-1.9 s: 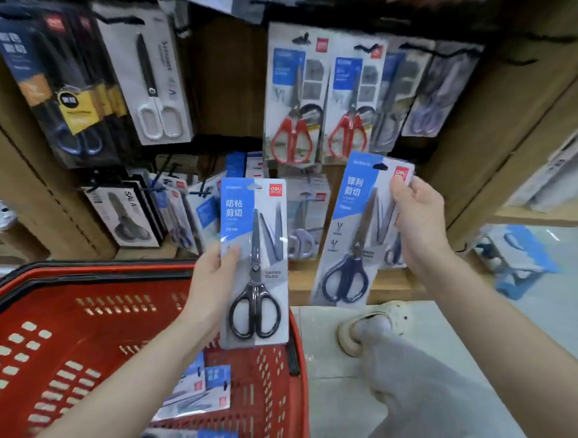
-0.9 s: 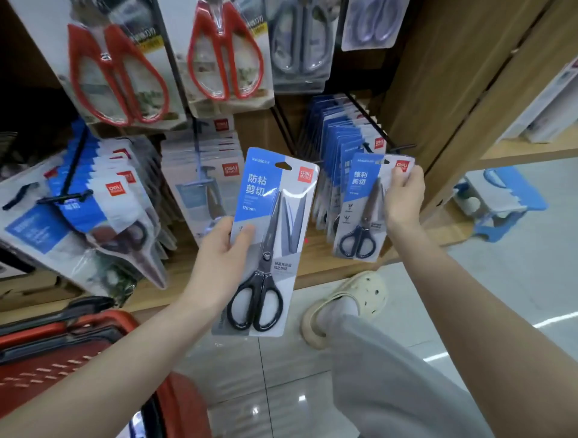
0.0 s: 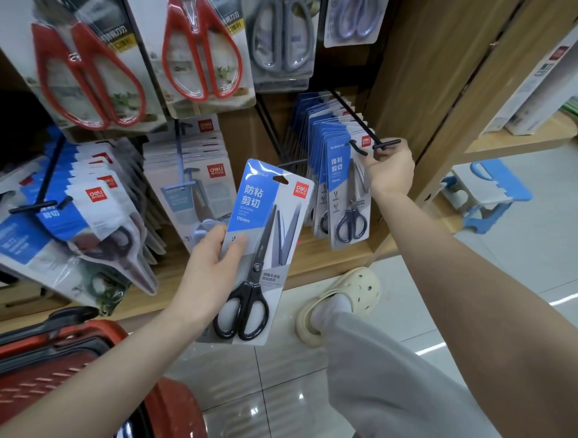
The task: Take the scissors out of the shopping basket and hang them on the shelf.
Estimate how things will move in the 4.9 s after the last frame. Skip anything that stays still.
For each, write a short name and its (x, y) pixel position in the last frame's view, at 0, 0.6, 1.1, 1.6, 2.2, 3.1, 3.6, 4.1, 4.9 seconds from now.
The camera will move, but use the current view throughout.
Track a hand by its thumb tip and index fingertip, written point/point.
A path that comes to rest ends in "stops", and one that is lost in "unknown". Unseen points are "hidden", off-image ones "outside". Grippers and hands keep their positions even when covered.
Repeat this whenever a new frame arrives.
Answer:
navy-handled scissors pack: (350, 191) (354, 173) (354, 173) hidden hidden hidden hidden hidden hidden
black-handled scissors pack: (258, 253) (263, 297) (380, 241) (357, 193) (350, 197) hidden hidden hidden hidden
black-handled scissors pack: (114, 431) (114, 431) (114, 431) (114, 431) (114, 431) (114, 431) outside outside outside
left hand: (243, 232)/(254, 232) (246, 277)/(257, 271) (304, 195)/(315, 152) (283, 193)/(304, 149) (252, 213)/(265, 186) outside outside outside outside
right hand: (366, 149)/(381, 143) (294, 222)/(281, 217) (393, 180)/(387, 193) (374, 148)/(375, 159) (359, 172)/(362, 169) outside outside/(140, 404) outside outside

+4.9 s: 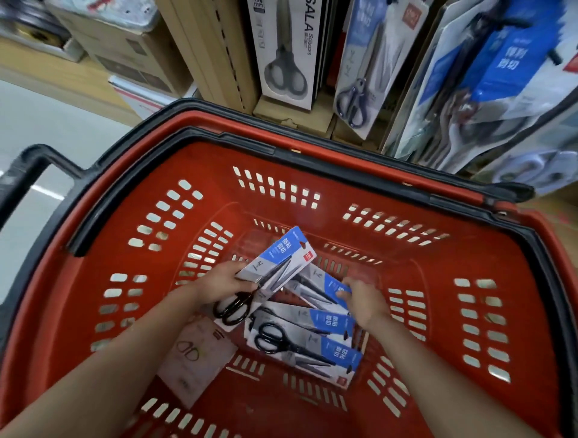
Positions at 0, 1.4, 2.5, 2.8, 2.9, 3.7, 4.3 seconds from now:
black-handled scissors pack: (266, 275) (388, 343) outside outside outside outside outside
black-handled scissors pack: (316, 287) (328, 229) outside outside outside outside outside
left hand: (256, 287)/(259, 279) (353, 298)/(361, 286) outside outside outside outside outside
right hand: (339, 288)/(341, 293) (527, 241)/(523, 171) outside outside outside outside outside

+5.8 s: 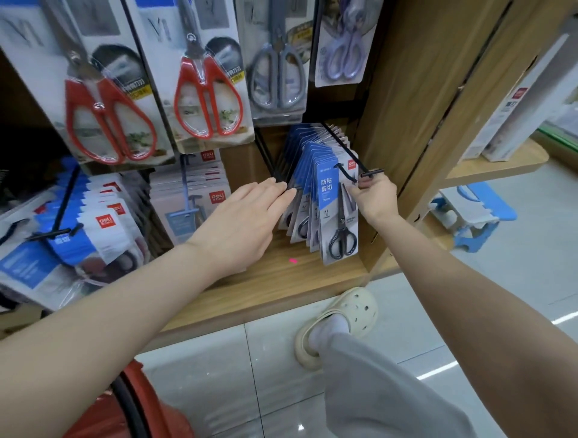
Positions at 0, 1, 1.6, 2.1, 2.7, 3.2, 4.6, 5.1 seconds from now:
left hand: (257, 229)/(282, 191) outside outside outside outside outside unknown
right hand: (349, 181)/(361, 178) outside outside outside outside outside outside outside

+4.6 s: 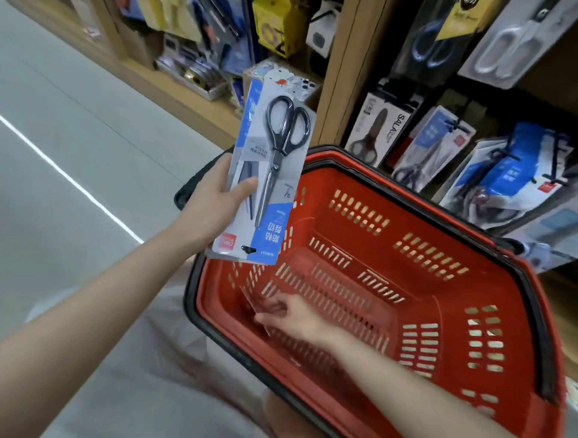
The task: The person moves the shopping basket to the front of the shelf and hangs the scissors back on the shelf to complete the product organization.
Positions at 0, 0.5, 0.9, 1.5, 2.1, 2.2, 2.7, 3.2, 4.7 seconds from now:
black-handled scissors pack: (248, 135) (260, 141) (316, 203) (372, 239) (469, 203) (513, 191) outside outside outside
black-handled scissors pack: (271, 176) (274, 185) (316, 236) (384, 287) (441, 240) (469, 237) outside outside outside
red-handled scissors pack: (262, 312) (294, 298) (393, 274) (450, 268) (461, 294) (480, 297) outside outside outside
left hand: (254, 173)/(259, 161) (259, 181)/(264, 168) (307, 224)/(310, 212) (379, 255)/(382, 251) (428, 238)/(436, 225) (454, 236)/(466, 222) (561, 139)/outside outside outside
right hand: (258, 318)/(264, 308) (324, 281)/(319, 292) (463, 246)/(462, 267) (541, 308)/(517, 307) (538, 303)/(546, 285) (518, 284)/(528, 257) outside outside outside

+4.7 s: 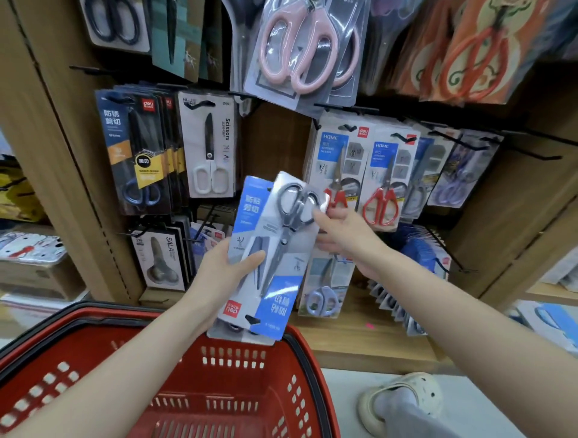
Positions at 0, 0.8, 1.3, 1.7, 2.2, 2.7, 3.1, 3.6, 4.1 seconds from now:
black-handled scissors pack: (248, 226) (269, 328) (345, 290) (358, 301) (370, 301) (369, 299) (373, 304) (435, 316) (445, 313)
black-handled scissors pack: (278, 255) (321, 316) (368, 352) (433, 333) (439, 314) (430, 292) (434, 293) (458, 262) (458, 262)
left hand: (262, 250)/(262, 240) (264, 311)/(267, 304) (341, 304)/(333, 302) (347, 281)/(344, 297) (360, 282)/(352, 297) (363, 282)/(356, 295) (368, 285)/(361, 299) (404, 310)/(414, 302) (405, 282)/(418, 255)
right hand: (309, 210)/(310, 214) (352, 316)/(349, 309) (351, 339)/(364, 331) (436, 311)/(437, 314) (448, 295)/(447, 300) (436, 276)/(442, 282) (443, 287)/(452, 288) (460, 283)/(452, 277) (460, 279)/(455, 285)

